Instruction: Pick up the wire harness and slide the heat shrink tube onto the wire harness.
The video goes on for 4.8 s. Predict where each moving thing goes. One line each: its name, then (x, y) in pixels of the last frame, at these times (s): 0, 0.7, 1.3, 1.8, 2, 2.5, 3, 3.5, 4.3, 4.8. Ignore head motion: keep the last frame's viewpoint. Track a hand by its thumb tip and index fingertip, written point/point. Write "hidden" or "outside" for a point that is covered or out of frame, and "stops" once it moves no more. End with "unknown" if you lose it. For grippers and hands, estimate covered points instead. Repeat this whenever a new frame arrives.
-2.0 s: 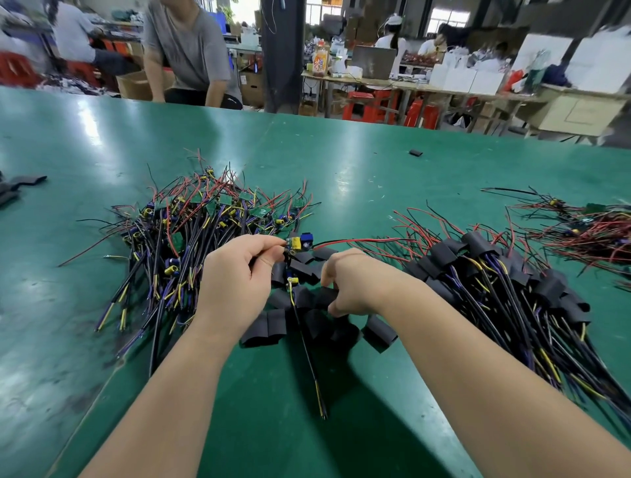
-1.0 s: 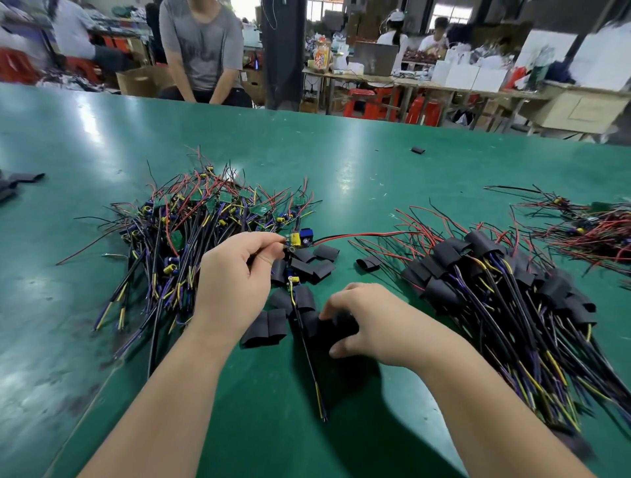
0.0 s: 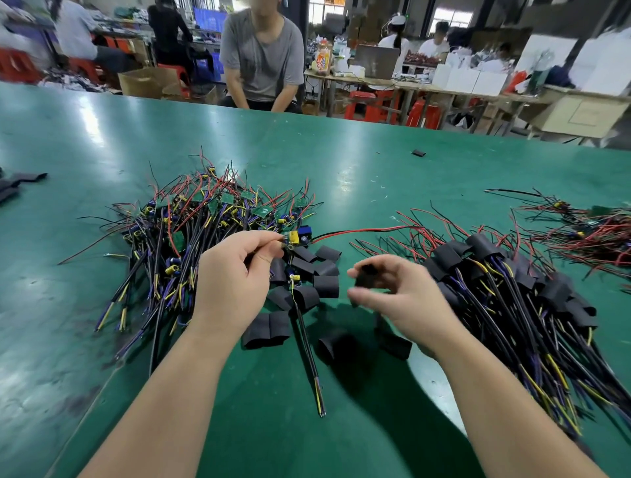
wire harness with small circuit board: (296, 237) (317, 249) (341, 265) (341, 276) (340, 277) (486, 238) (493, 263) (518, 275) stops
black heat shrink tube: (368, 276) (418, 247) (382, 258) (355, 272) (352, 274) (481, 208) (490, 251) (511, 254) stops
wire harness with small circuit board: hidden hidden hidden hidden hidden hidden (247, 257) (292, 251) (380, 253) (371, 245)
left hand: (270, 240)/(281, 233) (288, 253)/(297, 243) (321, 269)/(333, 272) (331, 280)/(338, 279) (331, 280)/(329, 281) (253, 256)/(257, 251) (237, 256)/(234, 263) (295, 254)/(298, 259) (319, 268)/(313, 234) (334, 248)/(340, 218)
right hand: (345, 293)/(352, 274) (441, 236)/(415, 240) (381, 271)/(381, 249) (346, 283)/(348, 260) (342, 283)/(340, 257) (486, 213)/(484, 197) (478, 245)/(471, 238) (368, 272)/(357, 266) (383, 253)/(390, 256) (393, 248)/(383, 252)

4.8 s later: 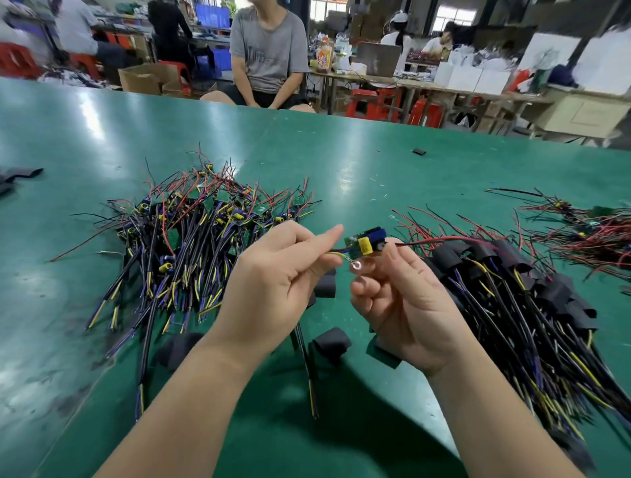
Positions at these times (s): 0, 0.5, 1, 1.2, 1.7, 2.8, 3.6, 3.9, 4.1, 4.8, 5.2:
wire harness with small circuit board: (365, 244) (280, 229) (262, 222) (263, 221) (268, 221) (291, 242) (298, 251) (328, 266) (329, 264) (333, 278) (333, 283)
black heat shrink tube: hidden (321, 267) (310, 268) (297, 262) (302, 246) (428, 236) (419, 231) (377, 248) (366, 251) (358, 264) (361, 269)
left hand: (328, 246)/(335, 216) (266, 240)/(267, 238) (247, 233)/(258, 240) (247, 232)/(255, 235) (250, 231)/(257, 233) (279, 251)/(286, 267) (283, 260)/(291, 272) (309, 274)/(319, 288) (316, 274)/(323, 289) (316, 292)/(325, 307) (314, 291)/(323, 313)
right hand: (387, 247)/(377, 252) (325, 308)/(308, 291) (305, 277)/(288, 259) (299, 270)/(297, 258) (293, 275)/(294, 246) (446, 228)/(424, 230) (438, 231)/(429, 218) (381, 254)/(388, 229) (368, 261)/(373, 235) (364, 277)/(364, 248) (366, 284)/(365, 254)

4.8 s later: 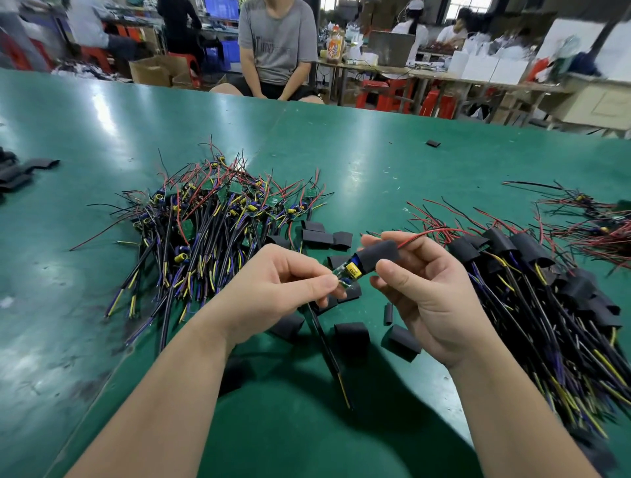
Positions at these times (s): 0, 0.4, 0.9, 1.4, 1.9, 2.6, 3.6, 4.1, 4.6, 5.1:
wire harness with small circuit board: (352, 270) (353, 275) (349, 265) (345, 246) (346, 242) (351, 248) (356, 258) (353, 259) (359, 258) (363, 257)
black heat shrink tube: (378, 256) (381, 261) (384, 259) (376, 245) (378, 247) (382, 248) (388, 251) (387, 255) (391, 253) (395, 251)
left hand: (335, 283)/(344, 299) (334, 282)/(342, 305) (330, 270)/(336, 295) (329, 246)/(337, 259) (329, 234)/(335, 261) (328, 240)/(337, 264) (338, 250)/(340, 280) (338, 255)/(341, 248) (343, 257)/(348, 261) (351, 261)/(348, 262)
right hand: (384, 269)/(383, 240) (386, 276)/(385, 246) (390, 276)/(387, 246) (384, 261)/(382, 237) (383, 260)/(383, 249) (391, 267)/(389, 229) (401, 254)/(392, 233) (381, 268)/(390, 241) (384, 258)/(391, 246) (392, 261)/(394, 237)

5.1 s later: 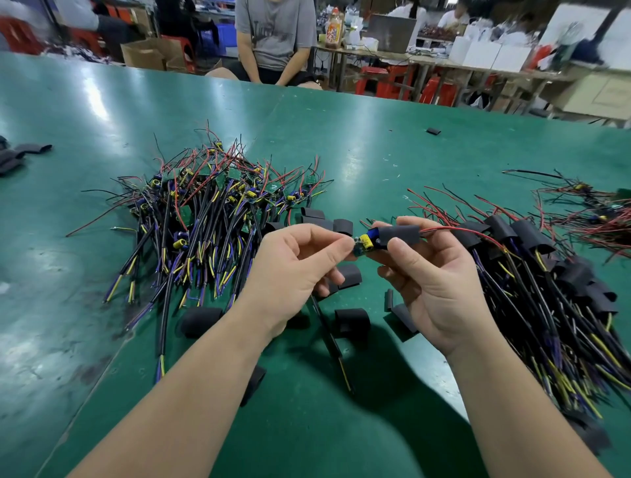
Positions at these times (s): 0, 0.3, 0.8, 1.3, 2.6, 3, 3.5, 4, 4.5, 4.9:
wire harness with small circuit board: (365, 241) (362, 244) (364, 251) (358, 251) (353, 242) (352, 243) (370, 235) (507, 247) hidden hidden
black heat shrink tube: (397, 236) (391, 234) (382, 246) (371, 247) (366, 243) (367, 245) (385, 231) (507, 228) hidden hidden
left hand: (353, 245)/(350, 247) (349, 250)/(354, 246) (354, 252)/(359, 246) (349, 250)/(345, 246) (344, 239)/(348, 231) (340, 245)/(345, 236) (343, 236)/(354, 241) (262, 240)/(249, 222) (268, 241)/(251, 258) (268, 231)/(257, 243)
right hand: (394, 245)/(397, 221) (407, 231)/(389, 211) (395, 241)/(376, 227) (372, 259)/(363, 227) (380, 249)/(370, 213) (377, 250)/(374, 229) (388, 236)/(388, 206) (512, 222)/(514, 219) (479, 238)/(470, 229) (445, 245)/(439, 241)

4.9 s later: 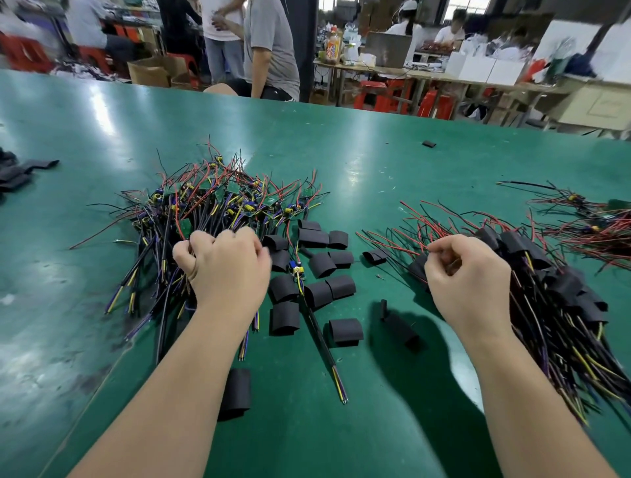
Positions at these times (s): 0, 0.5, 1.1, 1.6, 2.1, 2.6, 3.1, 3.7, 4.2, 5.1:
wire harness with small circuit board: (300, 282) (296, 258) (351, 259) (327, 264) (304, 242) (304, 238) (311, 245) (340, 253) (344, 261) (342, 262)
black heat shrink tube: (344, 331) (344, 331) (344, 331) (344, 331) (350, 327) (460, 224) (462, 213) (376, 244) (372, 250) (357, 258)
left hand: (265, 243)/(254, 255) (298, 256)/(298, 270) (323, 266)/(334, 270) (314, 264)/(320, 278) (292, 238)/(298, 271) (291, 235)/(291, 272) (300, 241)/(300, 276) (330, 250)/(333, 279) (331, 259)/(331, 284) (331, 258)/(335, 274)
right hand: (435, 257)/(429, 253) (417, 262)/(411, 260) (373, 254)/(369, 245) (340, 293)/(360, 283) (338, 341)/(329, 307) (473, 223)/(464, 222) (480, 213)/(464, 208) (381, 254)/(374, 236) (381, 265)/(371, 231) (361, 269)/(353, 244)

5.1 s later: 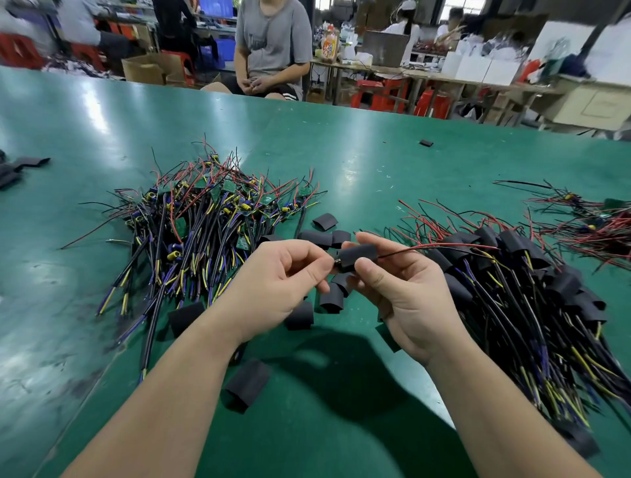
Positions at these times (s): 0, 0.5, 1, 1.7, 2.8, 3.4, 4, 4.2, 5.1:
wire harness with small circuit board: (341, 261) (339, 265) (343, 260) (490, 261) hidden hidden hidden hidden hidden
black heat shrink tube: (357, 257) (353, 261) (355, 254) (488, 239) stops
wire harness with small circuit board: hidden hidden hidden hidden (398, 195) (374, 246) (362, 256) (358, 260) (303, 249)
black heat shrink tube: (388, 336) (388, 336) (388, 336) (388, 336) (388, 336) (388, 336) (388, 336) (388, 336) (387, 322)
left hand: (330, 257)/(334, 273) (335, 266)/(337, 278) (336, 259)/(333, 273) (265, 262)/(234, 254) (299, 242)/(302, 248) (323, 249)/(332, 256) (346, 257)/(349, 261) (348, 266)/(345, 275) (294, 257)/(293, 274)
right hand: (361, 268)/(352, 242) (357, 271)/(347, 236) (358, 261)/(363, 244) (491, 245)/(493, 245) (391, 245)/(385, 226) (394, 244)/(393, 238) (368, 263)/(380, 252) (362, 266)/(376, 251) (373, 336)/(381, 314)

